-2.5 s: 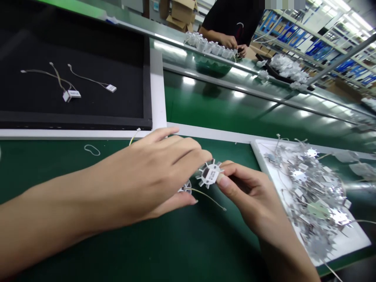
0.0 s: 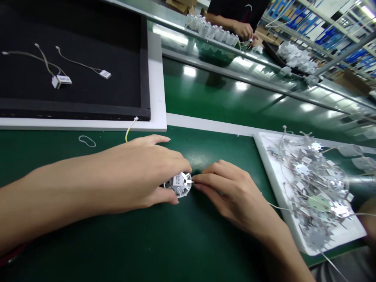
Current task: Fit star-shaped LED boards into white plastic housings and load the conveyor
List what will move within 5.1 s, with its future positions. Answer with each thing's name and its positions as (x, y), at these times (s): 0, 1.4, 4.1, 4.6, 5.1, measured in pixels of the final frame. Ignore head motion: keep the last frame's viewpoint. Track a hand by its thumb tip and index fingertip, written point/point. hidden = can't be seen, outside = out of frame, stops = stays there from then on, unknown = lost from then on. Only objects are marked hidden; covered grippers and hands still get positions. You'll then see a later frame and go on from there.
round white plastic housing: (179, 184) (179, 178) (209, 138) stops
star-shaped LED board with wire: (179, 183) (188, 172) (212, 135) stops
round white plastic housing: hidden (160, 170) hidden hidden (170, 179)
left hand: (171, 197)/(179, 187) (190, 185)/(192, 166) unknown
right hand: (198, 182)/(191, 184) (214, 174)/(203, 171) (196, 173)/(196, 179) (278, 148)/(274, 138) (264, 152)/(263, 128)

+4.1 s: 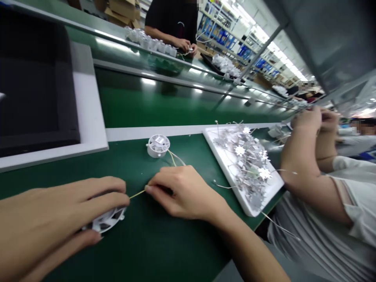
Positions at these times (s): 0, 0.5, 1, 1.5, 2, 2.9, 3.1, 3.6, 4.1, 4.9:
star-shaped LED board with wire: hidden hidden (175, 159) (148, 181) (140, 186) (132, 185) (129, 193) (126, 192) (126, 204) (120, 223)
right hand: (148, 187)/(151, 193) (219, 140)/(216, 133) (184, 153)/(177, 133) (154, 184)/(139, 152) (148, 186)/(138, 162) (140, 204)/(131, 174) (138, 205)/(135, 172) (163, 189)/(136, 177) (146, 196)/(129, 209) (117, 227)/(145, 231)

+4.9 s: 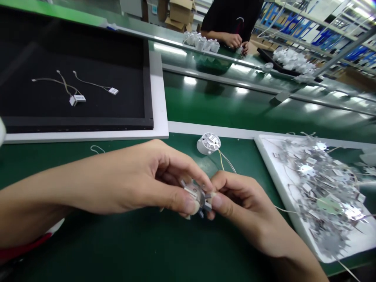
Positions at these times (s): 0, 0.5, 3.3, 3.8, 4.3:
star-shaped LED board with wire: (197, 197) (192, 195) (170, 189) (168, 183) (166, 182)
left hand: (200, 210)/(227, 206) (200, 197)/(212, 204) unknown
right hand: (204, 199)/(209, 213) (197, 195)/(204, 214) (184, 179)/(181, 186) (186, 186)/(176, 187) (185, 187)/(177, 187)

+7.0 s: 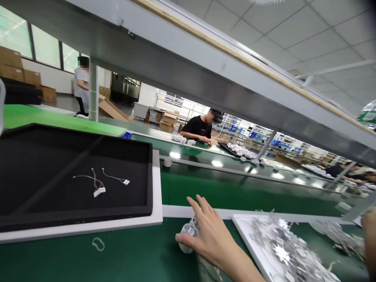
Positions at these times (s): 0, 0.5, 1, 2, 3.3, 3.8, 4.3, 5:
round white plastic housing: (167, 161) (163, 161) (161, 178) outside hidden hidden (168, 273) (168, 273)
star-shaped LED board with wire: hidden hidden hidden hidden hidden hidden (199, 273) (186, 256)
right hand: (178, 235)/(187, 199) (157, 168)/(160, 161) (155, 158)/(158, 154) (182, 274)/(165, 260) (232, 233)/(229, 244) (269, 241)/(267, 244) (234, 236)/(237, 244) (226, 231)/(231, 243)

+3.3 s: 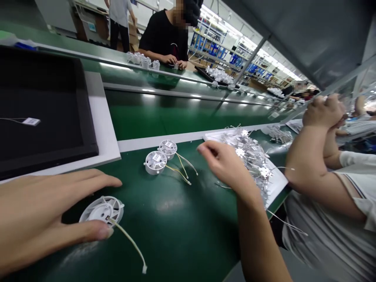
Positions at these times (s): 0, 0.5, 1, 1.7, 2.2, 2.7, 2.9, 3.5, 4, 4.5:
star-shaped LED board with wire: hidden hidden (149, 203) (134, 190) (133, 168) (136, 181) (137, 183) (133, 205) (128, 191) (137, 185)
right hand: (200, 150)/(197, 158) (232, 147)/(229, 150) (197, 154)/(201, 162) (189, 150)/(194, 162) (181, 158)/(183, 146) (143, 200)/(140, 183) (146, 196)/(138, 195) (135, 206)/(131, 169) (135, 210)/(128, 187) (144, 188)/(146, 204)

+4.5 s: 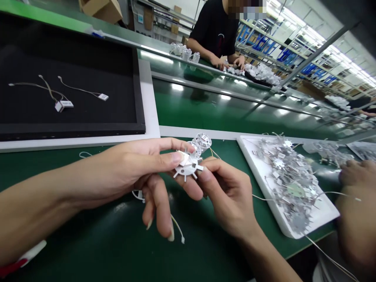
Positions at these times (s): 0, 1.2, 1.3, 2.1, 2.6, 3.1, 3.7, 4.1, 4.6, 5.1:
star-shaped LED board with wire: (188, 164) (189, 169) (188, 175) (185, 183) (181, 183) (175, 172) (147, 187) (145, 184) stops
left hand: (194, 154)/(201, 154) (199, 171)/(203, 150) (200, 178)/(207, 159) (202, 178)/(197, 178) (195, 180)/(197, 170) unknown
right hand: (195, 169)/(194, 183) (193, 170)/(195, 179) (193, 175)/(200, 187) (190, 178)/(194, 195) (189, 182)/(191, 198) (177, 180)/(186, 192) (149, 195)/(171, 213) (149, 192)/(170, 212) (156, 194)/(156, 202) (161, 196)/(156, 203)

